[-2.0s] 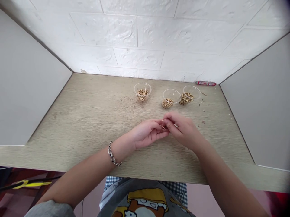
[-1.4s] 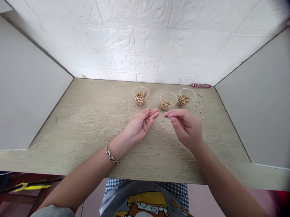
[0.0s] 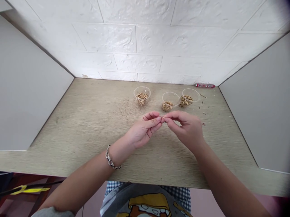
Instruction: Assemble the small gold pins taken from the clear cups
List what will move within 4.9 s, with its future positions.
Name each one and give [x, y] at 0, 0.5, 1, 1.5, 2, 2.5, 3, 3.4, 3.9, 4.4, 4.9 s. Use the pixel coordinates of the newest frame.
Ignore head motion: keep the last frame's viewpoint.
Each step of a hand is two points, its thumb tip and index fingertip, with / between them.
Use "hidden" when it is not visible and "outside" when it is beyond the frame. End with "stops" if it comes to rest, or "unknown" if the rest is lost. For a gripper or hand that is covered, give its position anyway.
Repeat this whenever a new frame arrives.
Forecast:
small gold pin: [163, 118] [163, 120] [163, 122] [163, 124] [162, 119] [162, 119] [164, 120] [161, 118] stops
left hand: [159, 119]/[157, 115] [162, 120]/[158, 119] [164, 121]/[157, 120] [165, 124]/[158, 122] [160, 118]/[154, 117] [163, 120]/[158, 122] [162, 114]/[164, 129] [159, 115]/[156, 127] stops
right hand: [166, 119]/[164, 119] [166, 120]/[164, 122] [166, 121]/[163, 123] [166, 123]/[164, 127] [165, 121]/[163, 122] [169, 118]/[168, 119] [173, 112]/[173, 114] [167, 115]/[166, 115] [163, 118]/[160, 120] stops

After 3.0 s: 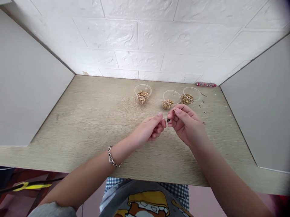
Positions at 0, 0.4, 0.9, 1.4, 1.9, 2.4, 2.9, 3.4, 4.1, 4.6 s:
left hand: [163, 112]/[165, 126] [160, 112]/[156, 125] [161, 113]/[154, 127] [161, 114]/[154, 127] [162, 113]/[156, 126] [161, 113]/[157, 126] [163, 114]/[157, 128] stops
right hand: [174, 110]/[174, 112] [168, 112]/[167, 113] [163, 115]/[161, 117] [164, 115]/[162, 117] [164, 117]/[162, 118] stops

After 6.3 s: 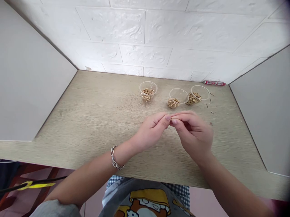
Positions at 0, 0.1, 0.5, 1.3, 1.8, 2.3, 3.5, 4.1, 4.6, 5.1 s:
small gold pin: [171, 118] [171, 119] [172, 118] [159, 106] [166, 116] [169, 120] [170, 121] [172, 121] stops
left hand: [172, 115]/[164, 130] [172, 115]/[165, 131] [171, 113]/[164, 129] [156, 105]/[159, 117] [166, 113]/[157, 125] [169, 116]/[159, 128] [169, 116]/[166, 130] [171, 116]/[169, 130] stops
right hand: [173, 121]/[171, 122] [173, 121]/[171, 122] [173, 120]/[170, 118] [161, 123]/[158, 122] [180, 116]/[175, 122] [176, 117]/[171, 128] [175, 118]/[173, 127] stops

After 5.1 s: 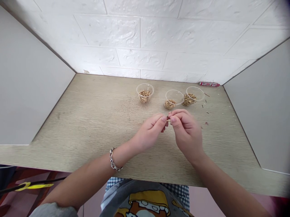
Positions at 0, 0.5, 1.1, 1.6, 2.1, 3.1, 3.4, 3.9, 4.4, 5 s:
small gold pin: [169, 121] [169, 121] [170, 120] [169, 122] [169, 122] [169, 122] [169, 122] [169, 121] [167, 115] [167, 116]
left hand: [167, 117]/[166, 129] [168, 118]/[165, 128] [168, 117]/[164, 131] [168, 116]/[163, 131] [168, 118]/[162, 130] [170, 117]/[163, 130] [169, 117]/[163, 131] [169, 117]/[163, 131] [168, 112]/[161, 124] [168, 115]/[160, 125]
right hand: [172, 117]/[170, 126] [173, 116]/[171, 126] [176, 117]/[172, 127] [174, 118]/[173, 128] [172, 118]/[171, 127] [173, 119]/[171, 127] [173, 118]/[172, 127] [173, 118]/[172, 128] [171, 111]/[169, 119] [170, 113]/[168, 121]

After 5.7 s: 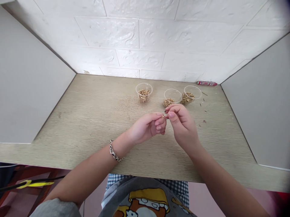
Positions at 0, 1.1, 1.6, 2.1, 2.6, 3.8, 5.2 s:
right hand: [170, 113]/[168, 116] [172, 118]/[169, 120] [173, 119]/[170, 119] [172, 118]/[171, 121] [173, 117]/[171, 121] [170, 118]/[170, 121] [168, 115]/[167, 118]

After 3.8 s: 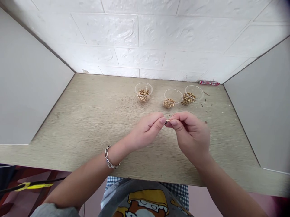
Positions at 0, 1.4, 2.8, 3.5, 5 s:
small gold pin: [168, 121] [165, 117] [158, 111] hidden hidden
left hand: [167, 117]/[159, 130] [164, 113]/[159, 126] [155, 112]/[166, 111] [156, 113]/[167, 122] [145, 107]/[156, 109]
right hand: [171, 120]/[170, 123] [168, 117]/[167, 120] [161, 120]/[160, 119] [163, 120]/[161, 124] [189, 112]/[191, 117]

